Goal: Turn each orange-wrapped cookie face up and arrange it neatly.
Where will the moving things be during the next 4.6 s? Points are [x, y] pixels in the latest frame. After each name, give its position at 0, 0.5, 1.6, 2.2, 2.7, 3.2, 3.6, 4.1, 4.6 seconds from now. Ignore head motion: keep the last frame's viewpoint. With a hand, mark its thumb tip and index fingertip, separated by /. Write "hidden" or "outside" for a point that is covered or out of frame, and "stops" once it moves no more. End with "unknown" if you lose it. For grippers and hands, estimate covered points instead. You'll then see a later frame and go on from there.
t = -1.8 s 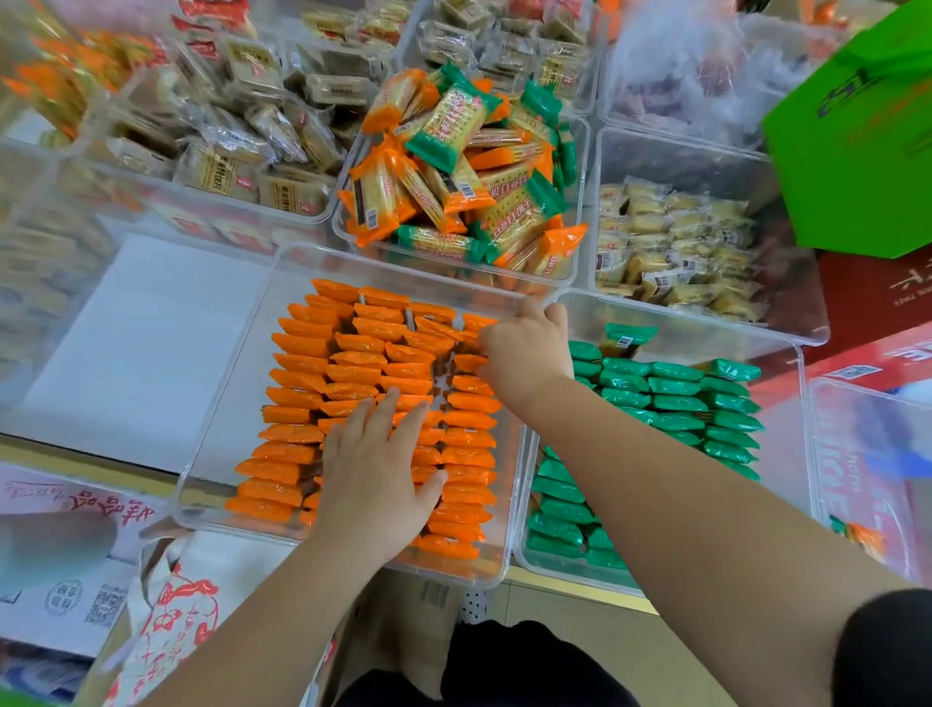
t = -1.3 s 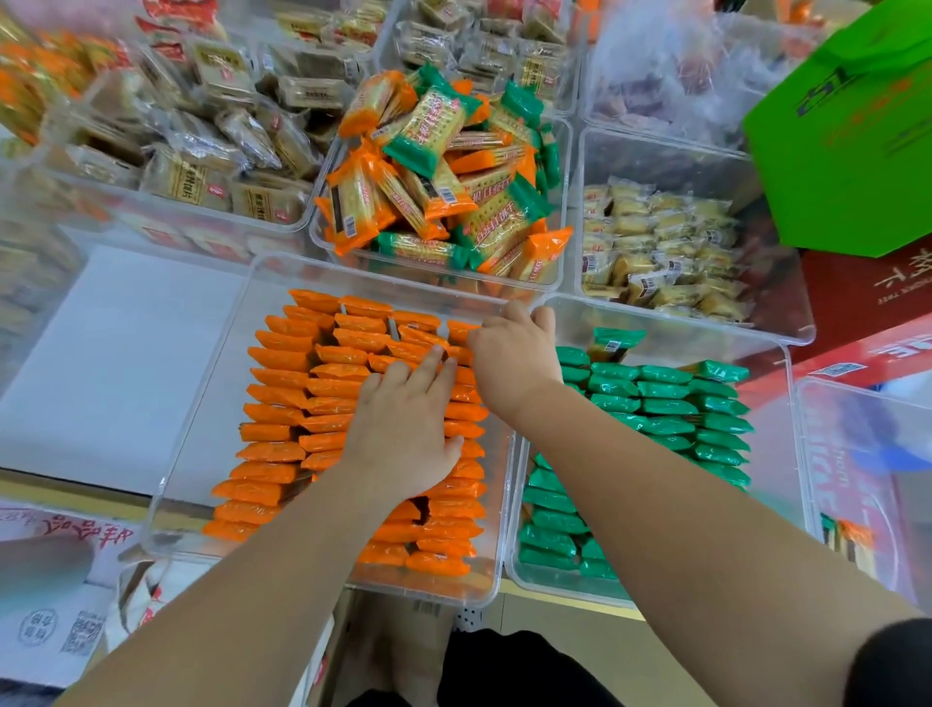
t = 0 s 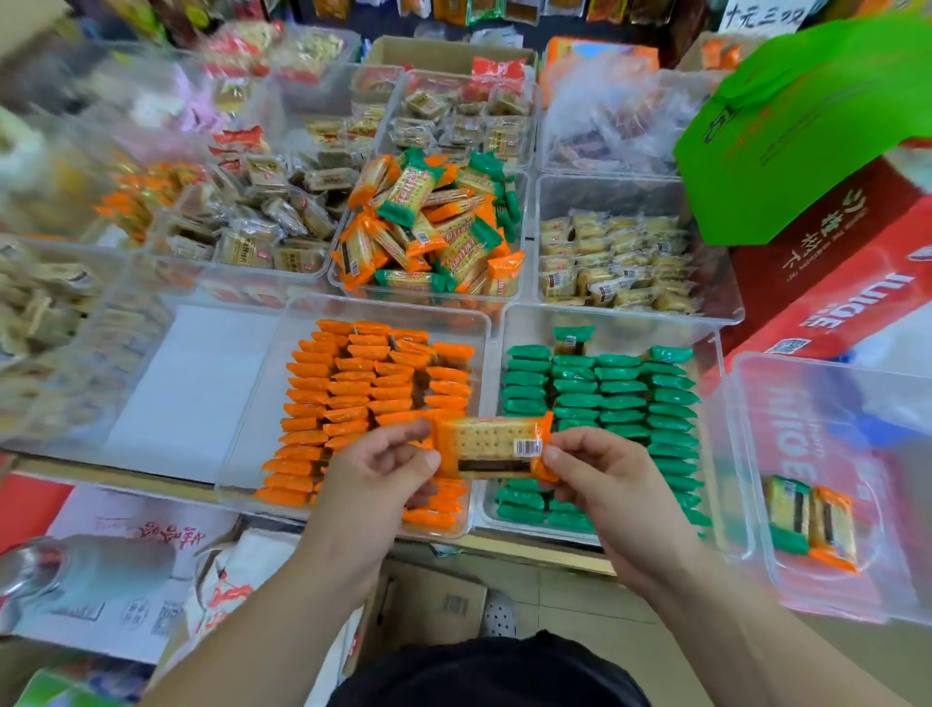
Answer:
orange-wrapped cracker packet: [494, 448] [498, 513] [486, 546] [492, 490] [494, 396] [455, 352] [447, 358] stops
left hand: [428, 454]/[432, 434] [411, 524]/[424, 526] [417, 518]/[398, 556] [412, 492]/[429, 480] [443, 437]/[427, 398] [460, 419]/[438, 373] [462, 413]/[431, 349] [461, 412]/[438, 357] [453, 412]/[436, 359]
right hand: [543, 454]/[533, 457] [563, 514]/[577, 529] [555, 525]/[576, 557] [568, 464]/[539, 483] [515, 400]/[521, 382] [452, 347]/[456, 343] [443, 350]/[448, 349] [453, 363]/[461, 363] [470, 342]/[463, 345]

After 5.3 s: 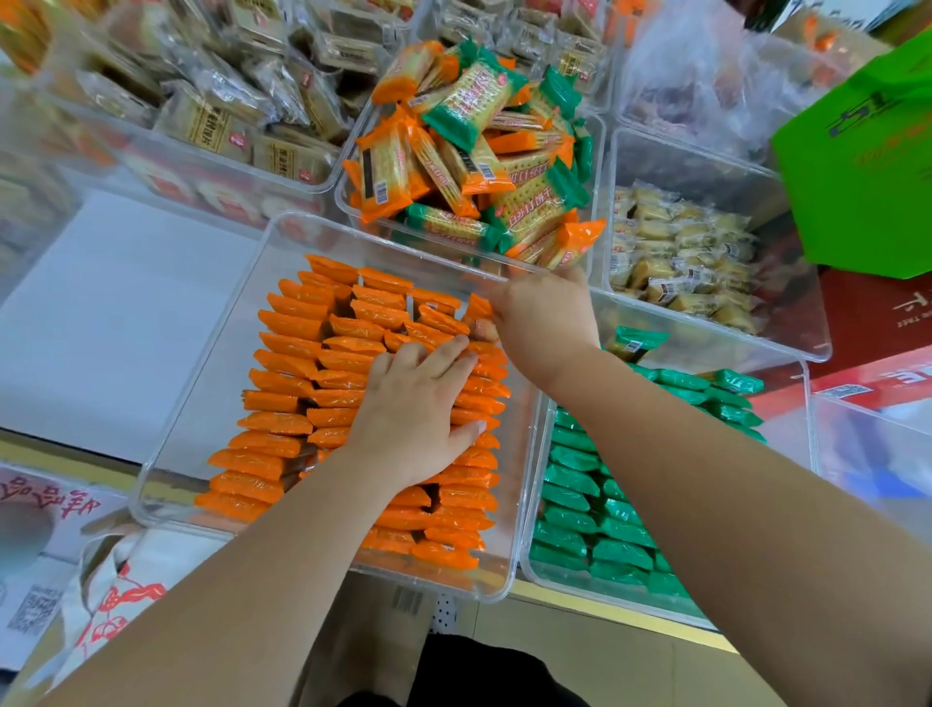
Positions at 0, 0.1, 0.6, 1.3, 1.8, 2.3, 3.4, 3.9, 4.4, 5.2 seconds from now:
orange-wrapped cracker packet: [481, 311] [491, 309] [603, 365] [644, 506] [658, 696] [700, 693] [582, 515] [531, 313] [487, 325] [493, 327]
left hand: [485, 413]/[473, 341] [487, 414]/[474, 343] [512, 400]/[488, 331] [572, 493]/[603, 517] outside outside [494, 567]/[550, 530] [354, 505]/[316, 473] [353, 501]/[325, 465] [336, 506]/[322, 466]
right hand: [512, 308]/[498, 314] [523, 306]/[522, 309] [655, 389]/[680, 381] [787, 594]/[778, 563] outside outside [660, 530]/[654, 503] [554, 323]/[543, 296] [502, 327]/[493, 316] [410, 511]/[412, 501]

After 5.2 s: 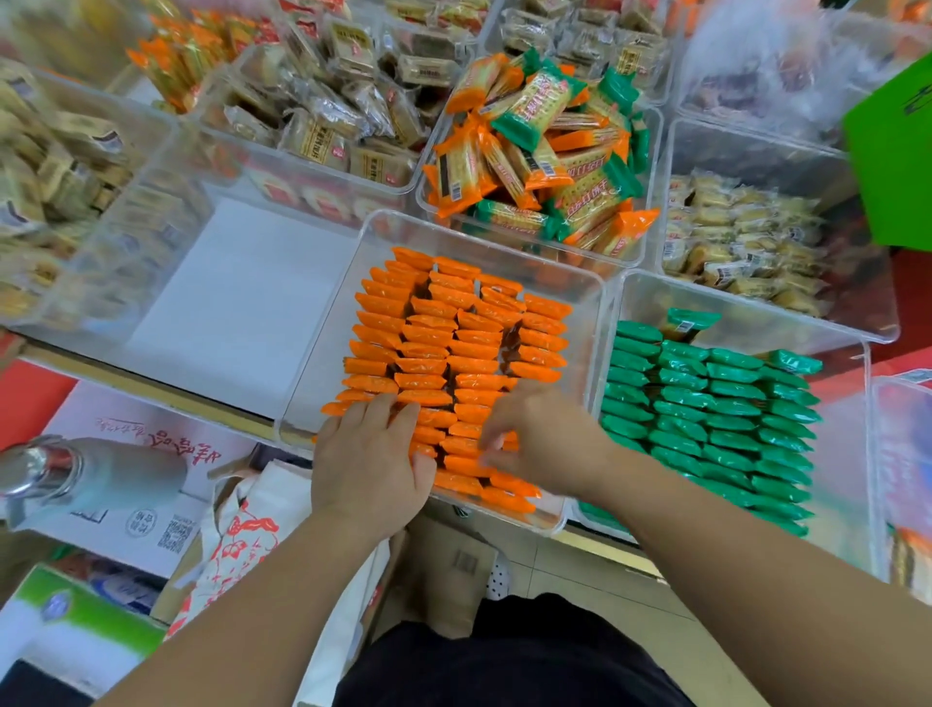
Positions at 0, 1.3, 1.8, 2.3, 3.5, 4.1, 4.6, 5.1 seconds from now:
orange-wrapped cracker packet: [466, 465] [547, 464] [574, 560] [614, 613] [611, 635] [576, 561] [480, 471] [448, 473]
left hand: [419, 450]/[406, 420] [428, 501]/[440, 468] [476, 584]/[489, 555] [484, 594]/[494, 578] [486, 577]/[507, 681] [461, 562]/[512, 558] [386, 555]/[393, 493] [397, 540]/[399, 487]
right hand: [479, 456]/[481, 449] [623, 474]/[613, 492] [655, 566]/[627, 542] [788, 685]/[686, 618] [681, 625]/[714, 657] [640, 522]/[616, 514] [499, 460]/[493, 434] [450, 477]/[454, 477]

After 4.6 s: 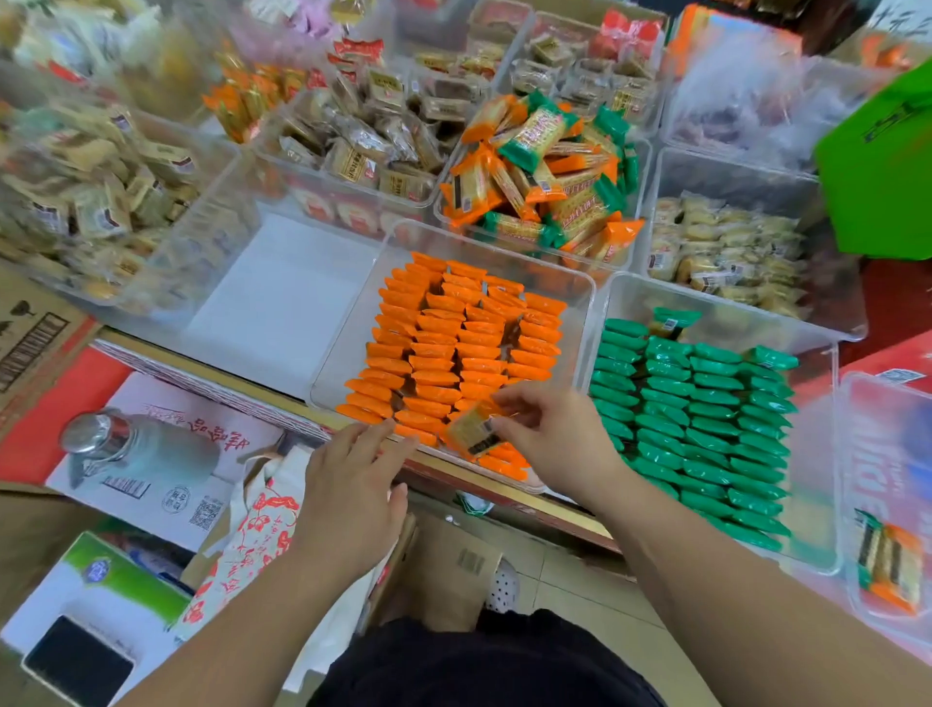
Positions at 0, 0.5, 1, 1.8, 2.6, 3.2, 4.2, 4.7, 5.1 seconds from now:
orange-wrapped cracker packet: [478, 427] [452, 440] [470, 431] [470, 431] [470, 431] [470, 431] [470, 431] [470, 431] hidden
orange-wrapped cracker packet: hidden hidden [468, 417] [525, 380] [485, 528] [501, 561] [490, 531] [523, 430] [475, 420]
left hand: [396, 506]/[404, 454] [406, 491]/[409, 449] [471, 490]/[466, 435] [482, 476]/[444, 474] [425, 508]/[425, 515] [403, 540]/[417, 526] [404, 518]/[405, 534] [451, 483]/[445, 432] [460, 479]/[445, 436]
right hand: [494, 419]/[490, 398] [454, 444]/[458, 445] [472, 422]/[477, 423] [551, 388]/[562, 394] [548, 534]/[555, 541] [609, 627]/[609, 594] [567, 532]/[568, 558] [551, 433]/[565, 401] [488, 411]/[484, 386]

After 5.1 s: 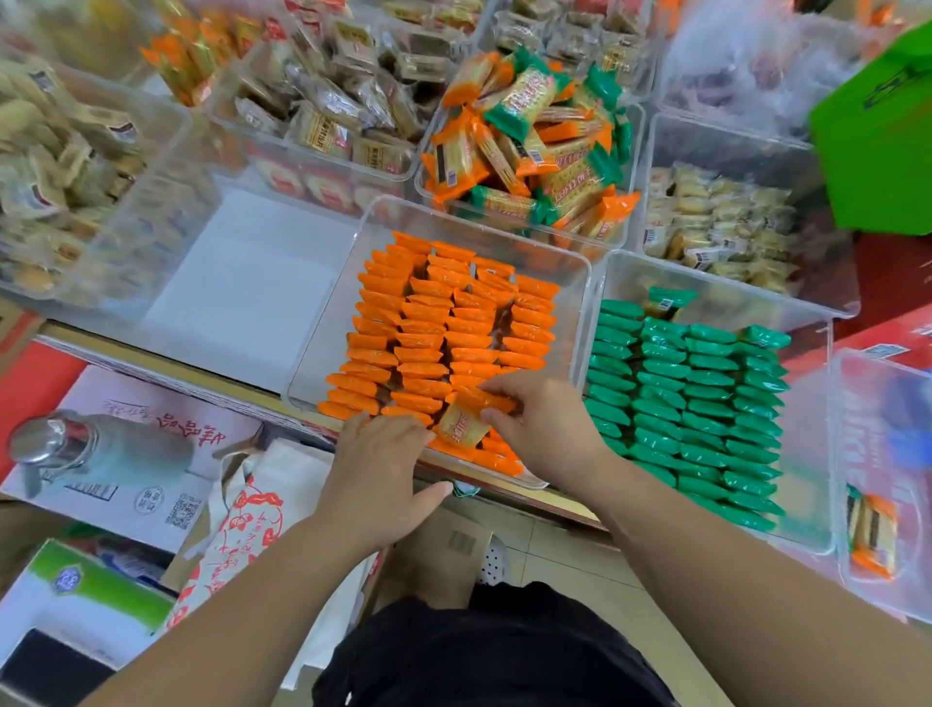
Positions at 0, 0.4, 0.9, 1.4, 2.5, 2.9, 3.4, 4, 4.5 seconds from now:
orange-wrapped cracker packet: [470, 415] [476, 393] [480, 415] [457, 431] hidden hidden hidden hidden hidden
orange-wrapped cracker packet: [469, 404] [469, 404] [469, 404] [469, 404] [544, 383] [557, 420] [533, 486] [518, 525] [519, 542]
left hand: [457, 477]/[437, 431] [455, 484]/[437, 434] [457, 470]/[445, 400] [464, 489]/[451, 437] [494, 491]/[460, 444] [496, 473]/[468, 429] [461, 481]/[460, 492] [432, 510]/[419, 465] [430, 495]/[415, 573]
right hand: [484, 406]/[479, 378] [494, 378]/[483, 358] [499, 421]/[489, 396] [464, 426]/[459, 419] [575, 388]/[582, 389] [598, 426]/[604, 438] [597, 482]/[587, 498] [574, 534]/[586, 505] [585, 518]/[613, 549]

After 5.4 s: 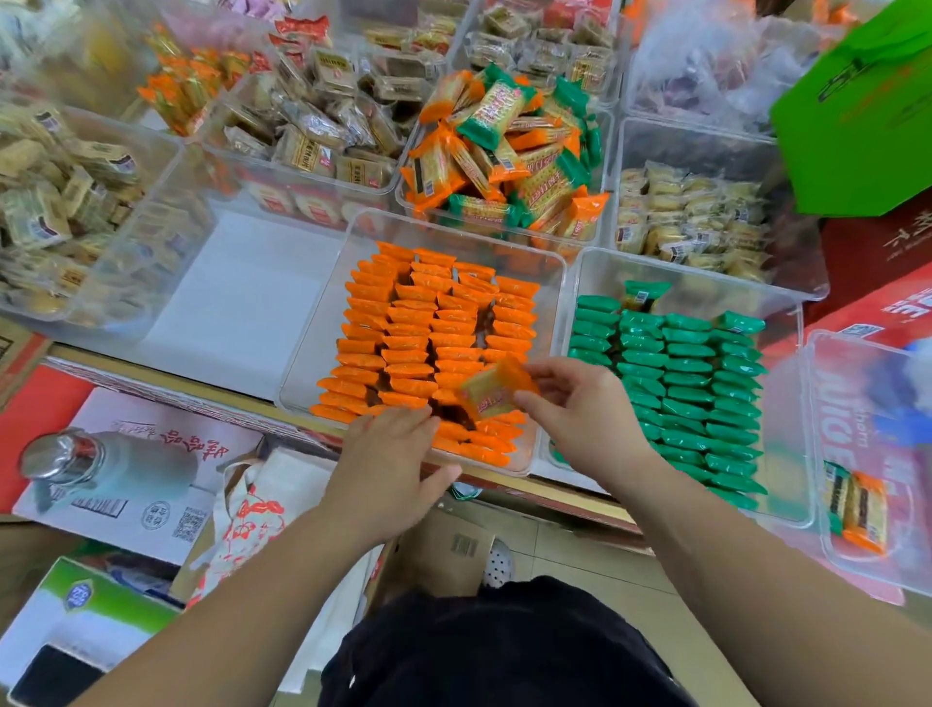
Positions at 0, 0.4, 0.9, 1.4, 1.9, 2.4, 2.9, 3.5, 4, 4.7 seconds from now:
orange-wrapped cracker packet: [494, 388] [460, 407] [461, 416] hidden hidden hidden hidden hidden hidden hidden
orange-wrapped cracker packet: [447, 395] [447, 395] [447, 395] [453, 384] [520, 359] [520, 418] [479, 476] [483, 497] [504, 494] [504, 473]
left hand: [461, 460]/[439, 416] [464, 472]/[439, 441] [461, 477]/[442, 411] [469, 468]/[453, 416] [478, 462]/[450, 429] [432, 455]/[453, 431] [391, 481]/[402, 463] [393, 494]/[410, 499] [401, 496]/[428, 509] [425, 455]/[442, 448]
right hand: [516, 396]/[518, 366] [461, 413]/[460, 396] [463, 410]/[455, 399] [465, 376]/[469, 376] [547, 366]/[565, 373] [568, 432]/[580, 447] [547, 494]/[549, 516] [549, 526]/[561, 501] [577, 534]/[569, 532] [570, 452]/[558, 467]

